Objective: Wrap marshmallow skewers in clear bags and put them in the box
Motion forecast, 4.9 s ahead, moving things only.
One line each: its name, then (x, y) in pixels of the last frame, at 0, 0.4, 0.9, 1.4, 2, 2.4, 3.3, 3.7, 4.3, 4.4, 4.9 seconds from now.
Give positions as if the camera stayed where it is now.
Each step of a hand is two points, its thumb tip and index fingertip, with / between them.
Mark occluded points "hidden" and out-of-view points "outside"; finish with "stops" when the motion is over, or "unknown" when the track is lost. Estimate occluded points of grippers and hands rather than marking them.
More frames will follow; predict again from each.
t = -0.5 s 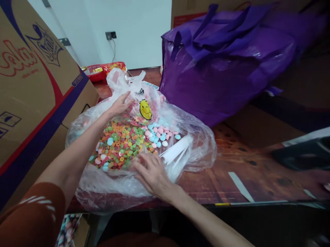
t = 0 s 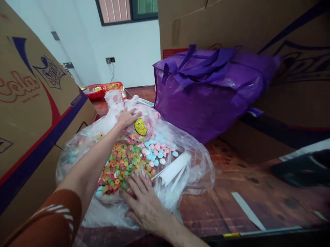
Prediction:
thin white skewer stick: hidden hidden hidden (184, 184) (183, 200) (171, 191) (167, 191) (166, 186) (165, 187) (165, 187) (163, 193)
pale pink marshmallow: hidden hidden hidden hidden (162, 163) (159, 177) (156, 172) (158, 174) (156, 174) (157, 174) (160, 187)
left hand: (140, 112)/(136, 109) (130, 109)/(128, 107) (143, 140)/(147, 140) (143, 156)/(149, 155) (156, 169)/(160, 170) (157, 179)/(159, 180) (159, 172)/(158, 168) (162, 181)/(160, 169) (160, 179)/(157, 169) (160, 180)/(157, 170) (160, 188)/(166, 183)
right hand: (124, 218)/(120, 191) (123, 222)/(120, 192) (158, 177)/(155, 177) (193, 192)/(184, 185) (197, 208)/(191, 208) (184, 204)/(178, 204) (173, 200)/(164, 190) (172, 195)/(163, 184) (172, 199)/(163, 189) (172, 199)/(163, 190) (168, 195)/(160, 195)

